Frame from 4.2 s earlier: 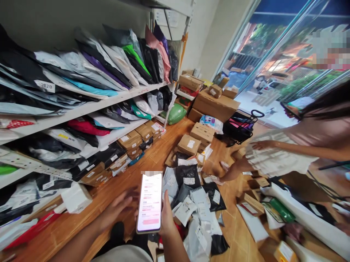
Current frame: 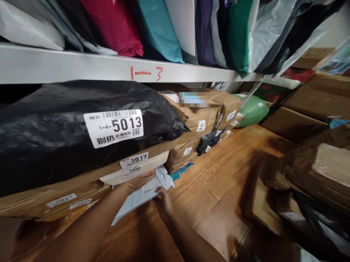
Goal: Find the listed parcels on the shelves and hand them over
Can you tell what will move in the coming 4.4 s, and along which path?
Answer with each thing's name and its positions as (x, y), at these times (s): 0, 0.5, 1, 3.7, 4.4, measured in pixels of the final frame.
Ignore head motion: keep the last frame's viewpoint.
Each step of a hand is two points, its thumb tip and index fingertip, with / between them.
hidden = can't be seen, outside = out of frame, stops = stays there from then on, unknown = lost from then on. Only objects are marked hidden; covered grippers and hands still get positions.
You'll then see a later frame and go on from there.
white plastic mailer with QR code: (142, 196) (142, 200) (142, 204) (139, 238) (145, 224)
left hand: (145, 180)/(156, 176) (149, 179)/(155, 176) (147, 181)/(155, 178) (144, 189)/(154, 189) (142, 196)/(155, 192)
right hand: (156, 190)/(156, 187) (145, 201)/(147, 195) (144, 210)/(150, 202) outside (163, 224)/(164, 209)

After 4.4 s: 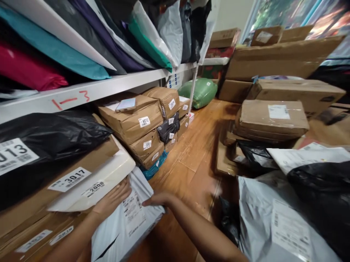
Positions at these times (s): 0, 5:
smartphone: (126, 104) (180, 202)
white plastic mailer with QR code: (127, 217) (167, 210)
left hand: (121, 198)/(131, 190) (156, 245)/(151, 231)
right hand: (141, 209)/(144, 199) (188, 210)/(185, 191)

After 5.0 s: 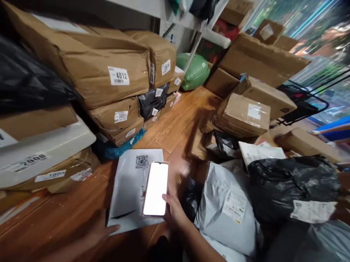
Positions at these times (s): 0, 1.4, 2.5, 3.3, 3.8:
smartphone: (156, 189) (175, 193) stops
left hand: (118, 223)/(113, 209) (137, 233)/(145, 213) (140, 231)/(144, 216) (141, 231)/(146, 216) (143, 230)/(146, 216)
right hand: (162, 196)/(160, 175) (174, 209)/(176, 185) (172, 207)/(176, 183) stops

